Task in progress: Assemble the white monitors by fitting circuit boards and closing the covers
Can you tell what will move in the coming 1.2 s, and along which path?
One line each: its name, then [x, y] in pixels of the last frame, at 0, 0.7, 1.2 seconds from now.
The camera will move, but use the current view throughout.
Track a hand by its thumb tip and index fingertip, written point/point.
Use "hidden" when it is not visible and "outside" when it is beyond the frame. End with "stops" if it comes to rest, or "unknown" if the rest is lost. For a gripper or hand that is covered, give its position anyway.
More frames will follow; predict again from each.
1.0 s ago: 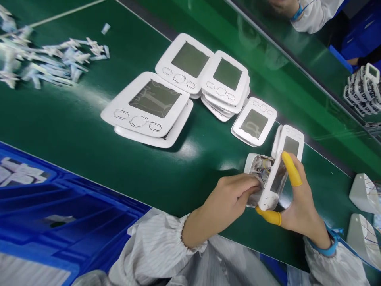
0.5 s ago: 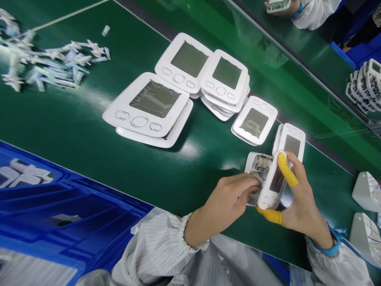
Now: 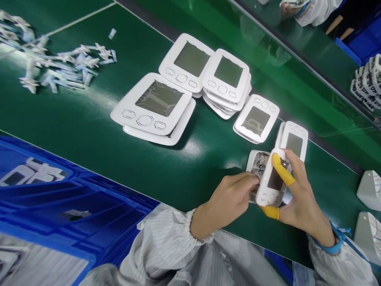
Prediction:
white monitor front cover with screen: [274, 179] [271, 179] [265, 179]
white monitor base with wires: [258, 169] [255, 169] [249, 174]
left hand: [250, 183]/[263, 189] [249, 181]/[260, 190] [241, 182]/[248, 180]
right hand: [263, 196]/[273, 157] [257, 199]/[270, 159] [253, 199]/[259, 162]

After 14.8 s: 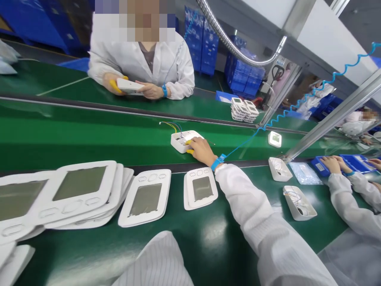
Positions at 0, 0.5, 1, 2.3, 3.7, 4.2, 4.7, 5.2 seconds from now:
white monitor base with wires: [185, 141] [223, 154] [246, 203] [239, 228] stops
white front cover with screen and circuit board: [201, 188] [201, 188] [201, 188] [201, 188] [218, 248] [218, 201] [224, 211] [231, 221]
right hand: [190, 150]/[187, 145] [232, 164]/[224, 160] [242, 199]/[241, 196] [252, 181]/[250, 171] outside/[206, 228] [259, 183]/[256, 182] [251, 197]/[250, 190] [246, 208]/[243, 206]

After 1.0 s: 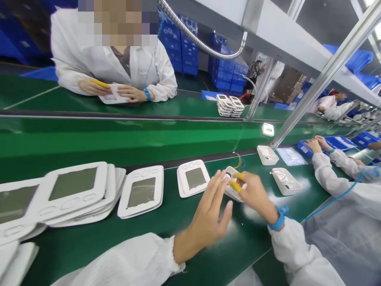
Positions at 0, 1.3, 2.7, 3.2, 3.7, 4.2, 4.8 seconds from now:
white monitor base with wires: [235, 184] [230, 203] stops
white front cover with screen and circuit board: [194, 177] [194, 177] [211, 220] [209, 186] [215, 193] [222, 200] [224, 200]
right hand: [232, 181]/[231, 180] [238, 164]/[237, 156] [223, 241]/[196, 200] [246, 166]/[244, 166] [238, 177]/[237, 172] [233, 185]/[231, 183] [231, 188]/[227, 181]

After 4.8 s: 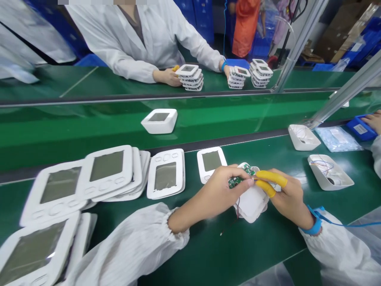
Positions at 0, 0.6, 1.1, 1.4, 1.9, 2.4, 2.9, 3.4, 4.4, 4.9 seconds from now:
white front cover with screen and circuit board: [249, 193] [247, 191] [249, 189] [247, 184] [248, 192] [248, 191] [247, 191] [246, 188] stops
left hand: [256, 180]/[256, 186] [253, 182]/[253, 190] [251, 178]/[253, 184] [244, 172]/[247, 168] [247, 178]/[245, 167] [246, 178]/[245, 171] [245, 179]/[245, 171] [244, 182]/[244, 171] [247, 188]/[248, 171] [250, 185]/[252, 172]
right hand: [259, 183]/[254, 177] [258, 187]/[252, 182] [262, 181]/[259, 179] [261, 181]/[258, 179] [260, 182]/[256, 181] [258, 184]/[255, 183] [257, 184]/[255, 185] [256, 185]/[254, 183] [255, 186]/[251, 186] [255, 185]/[251, 186]

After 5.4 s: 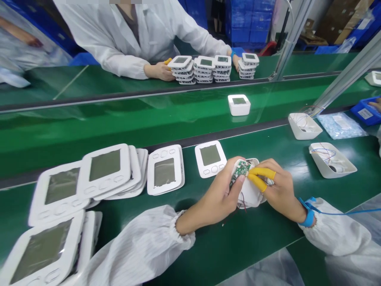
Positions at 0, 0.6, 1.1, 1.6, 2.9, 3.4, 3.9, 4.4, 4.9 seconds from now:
white front cover with screen and circuit board: [245, 180] [241, 174] [238, 175] [225, 185] [230, 201] [233, 192] stops
left hand: [247, 175]/[251, 164] [242, 161]/[242, 154] [240, 159]/[240, 154] [229, 162]/[232, 157] [234, 185]/[239, 189] [229, 180]/[230, 163] [231, 181]/[232, 164] [232, 182]/[234, 166] [234, 188]/[239, 170]
right hand: [253, 177]/[249, 177] [265, 204]/[259, 202] [239, 225]/[232, 226] [250, 188]/[246, 186] [243, 189]/[237, 190] [244, 187]/[242, 188] [244, 187]/[242, 188] [245, 187]/[243, 189] [244, 192]/[242, 192]

